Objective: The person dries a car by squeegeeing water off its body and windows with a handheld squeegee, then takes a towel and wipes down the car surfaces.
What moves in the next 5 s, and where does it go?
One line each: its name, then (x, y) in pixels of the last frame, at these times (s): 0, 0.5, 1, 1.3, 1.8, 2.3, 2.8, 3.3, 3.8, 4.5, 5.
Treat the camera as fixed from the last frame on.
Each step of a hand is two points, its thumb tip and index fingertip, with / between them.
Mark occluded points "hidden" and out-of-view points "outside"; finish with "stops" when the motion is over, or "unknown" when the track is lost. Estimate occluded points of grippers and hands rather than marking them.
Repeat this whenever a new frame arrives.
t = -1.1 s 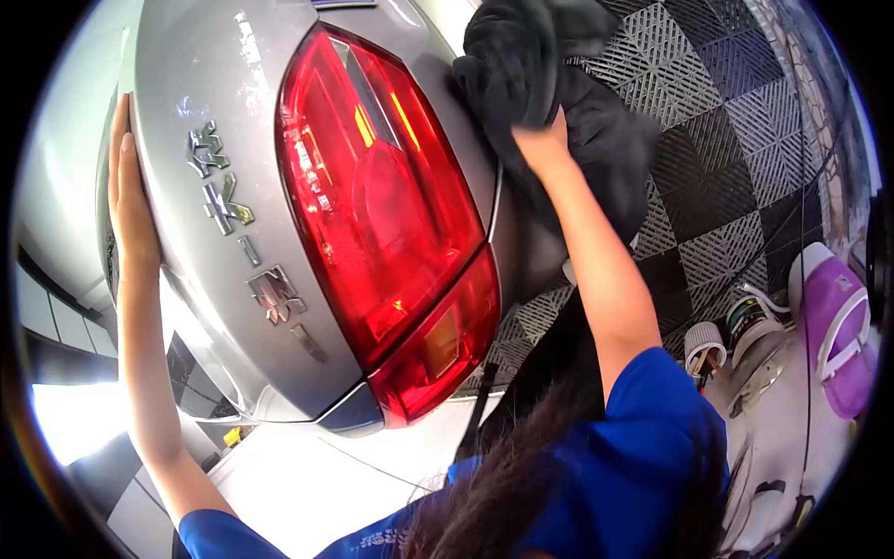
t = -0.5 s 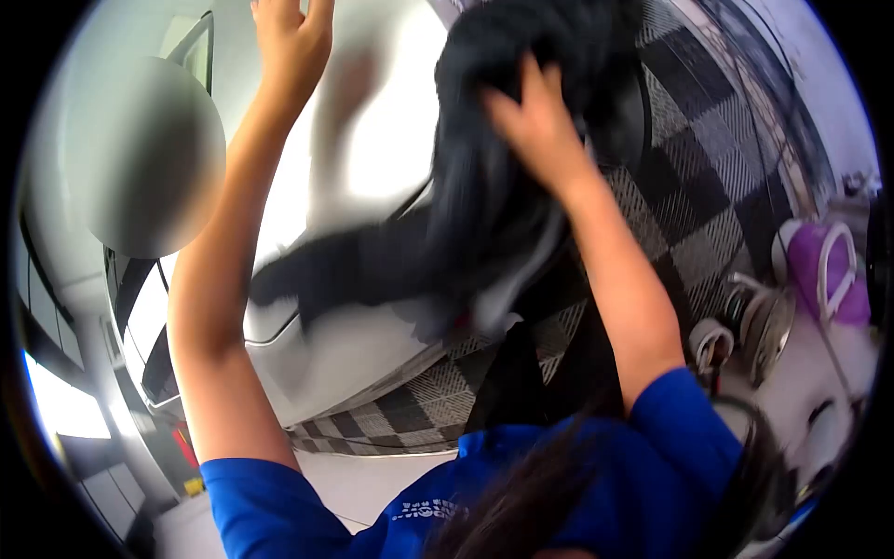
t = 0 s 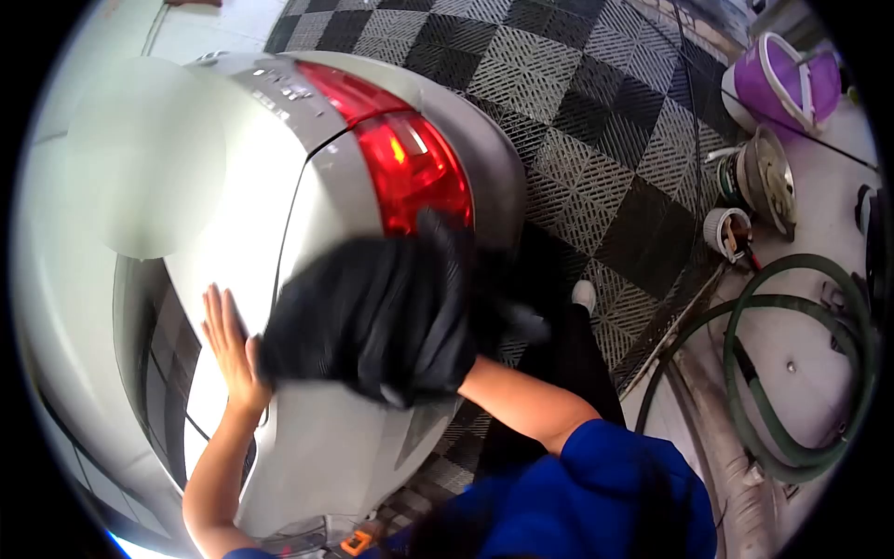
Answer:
dark gray towel: (377, 314) (526, 192) (494, 346) (507, 287) (428, 455) (348, 382) (257, 438) (246, 522) (344, 474) (408, 477) (375, 501)
left hand: (251, 331)/(224, 286) (241, 346)/(211, 304) unknown
right hand: (397, 344)/(397, 291) (515, 166)/(527, 150) (495, 312)/(500, 301) (507, 223)/(511, 203) (426, 416)/(406, 407) (353, 429)/(352, 401) (246, 432)/(224, 414) (264, 535)/(261, 532) (354, 494)/(349, 486) (388, 479)/(375, 462) (337, 491)/(336, 481)

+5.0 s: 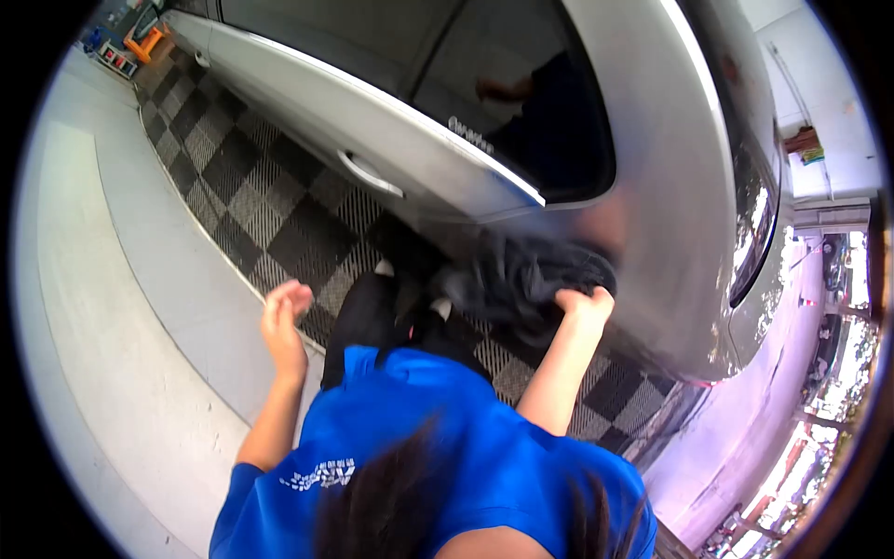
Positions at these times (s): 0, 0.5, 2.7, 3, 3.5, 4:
dark gray towel: (528, 284) (583, 7) (371, 67) (295, 46) (269, 62) (584, 101)
left hand: (288, 292)/(299, 277) (249, 186)/(258, 180) (193, 102)/(200, 97) (171, 105)/(178, 98) (184, 95)/(192, 92) (258, 95)/(274, 91)
right hand: (584, 253)/(570, 231) outside (379, 69)/(389, 65) (269, 39)/(285, 24) (281, 65)/(298, 46) (533, 97)/(580, 90)

